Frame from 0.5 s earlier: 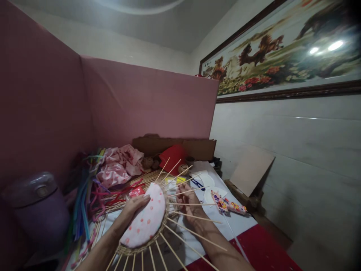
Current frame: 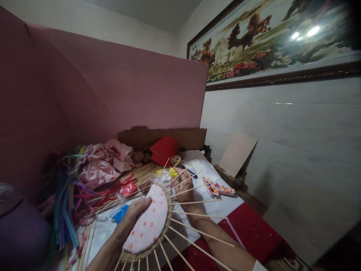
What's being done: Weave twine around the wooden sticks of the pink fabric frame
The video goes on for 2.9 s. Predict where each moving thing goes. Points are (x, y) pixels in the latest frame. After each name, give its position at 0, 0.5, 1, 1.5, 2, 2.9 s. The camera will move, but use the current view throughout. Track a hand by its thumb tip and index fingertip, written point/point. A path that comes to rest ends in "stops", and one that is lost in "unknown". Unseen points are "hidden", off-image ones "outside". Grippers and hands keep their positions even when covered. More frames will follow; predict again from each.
pink polka-dot fabric frame with wooden sticks: (150, 222) (154, 227) (161, 229) (161, 231) (154, 226) (153, 226)
left hand: (154, 199)/(153, 205) (158, 202)/(160, 205) (161, 204)/(166, 205) (161, 205)/(164, 208) (154, 201)/(155, 204) (165, 178)/(166, 176)
right hand: (172, 179)/(173, 172) (172, 176)/(171, 175) (172, 175)/(174, 177) (173, 175)/(175, 177) (172, 178)/(171, 179) (171, 179)/(171, 179)

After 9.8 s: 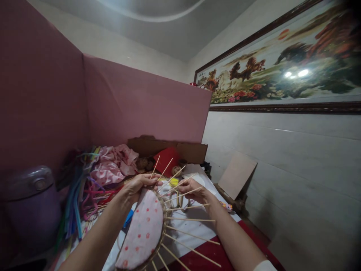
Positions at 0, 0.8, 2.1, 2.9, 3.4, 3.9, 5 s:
pink polka-dot fabric frame with wooden sticks: (144, 229) (144, 230) (150, 232) (151, 233) (151, 229) (150, 230) (150, 231)
left hand: (159, 181)/(161, 176) (159, 181)/(160, 178) (163, 187)/(164, 181) (165, 187)/(167, 181) (164, 186)/(164, 180) (162, 187)/(162, 181) (161, 188)/(161, 182)
right hand: (178, 188)/(179, 188) (178, 189)/(180, 191) (186, 189)/(187, 190) (182, 191)/(182, 191) (178, 191)/(181, 190) (180, 190)/(182, 191) (186, 187)/(185, 187)

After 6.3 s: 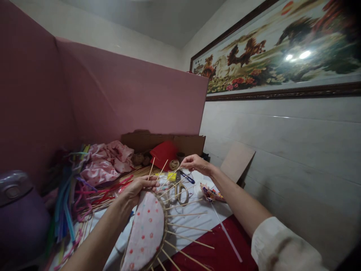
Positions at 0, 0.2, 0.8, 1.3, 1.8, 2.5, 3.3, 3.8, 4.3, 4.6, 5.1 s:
length of jute twine: (179, 190) (180, 192) (174, 198) (176, 198) stops
left hand: (158, 184)/(157, 178) (158, 184)/(158, 177) (153, 181)/(154, 174) (154, 181)/(155, 175) (156, 177)/(159, 173) (157, 179)/(160, 177) (155, 175)/(159, 174) (154, 174)/(159, 173) (162, 181)/(162, 176) stops
right hand: (182, 166)/(183, 167) (185, 157)/(185, 171) (173, 196)/(177, 196) (177, 190)/(180, 190) (177, 192)/(181, 190) (178, 191)/(181, 190) (179, 190)/(182, 188) (179, 190)/(182, 189) (179, 191)/(182, 189) (180, 190)/(182, 187) (181, 197)/(179, 193)

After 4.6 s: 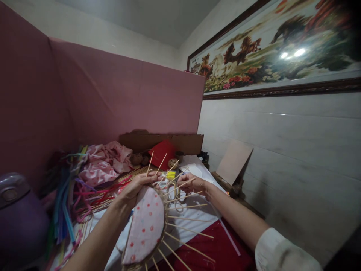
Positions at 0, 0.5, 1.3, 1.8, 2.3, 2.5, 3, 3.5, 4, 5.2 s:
pink polka-dot fabric frame with wooden sticks: (146, 224) (147, 224) (148, 226) (148, 224) (148, 226) (149, 226) (152, 228) (153, 230) (159, 233) (160, 237)
length of jute twine: (176, 195) (176, 196) (177, 194) (177, 193) (177, 194) (178, 194) (179, 194) (179, 194) (181, 193) (181, 200)
floral hot glue gun: hidden hidden (209, 189) (208, 188) (210, 183) (210, 179) (218, 178) (222, 169) (202, 183) (195, 184)
left hand: (160, 179)/(162, 175) (160, 179)/(160, 175) (162, 180)/(161, 176) (161, 180)/(160, 175) (161, 181)/(160, 176) (162, 182)/(160, 177) (164, 184)/(163, 179) (165, 185)/(165, 180) (173, 189)/(172, 187) (176, 190)/(173, 190)
right hand: (179, 188)/(181, 185) (181, 195)/(179, 191) (212, 193)/(210, 185) (217, 196)/(211, 187) (215, 190)/(213, 184) (212, 182)/(211, 182) (220, 182)/(215, 180) (223, 172)/(220, 174) (201, 193)/(210, 198) (192, 194)/(204, 200)

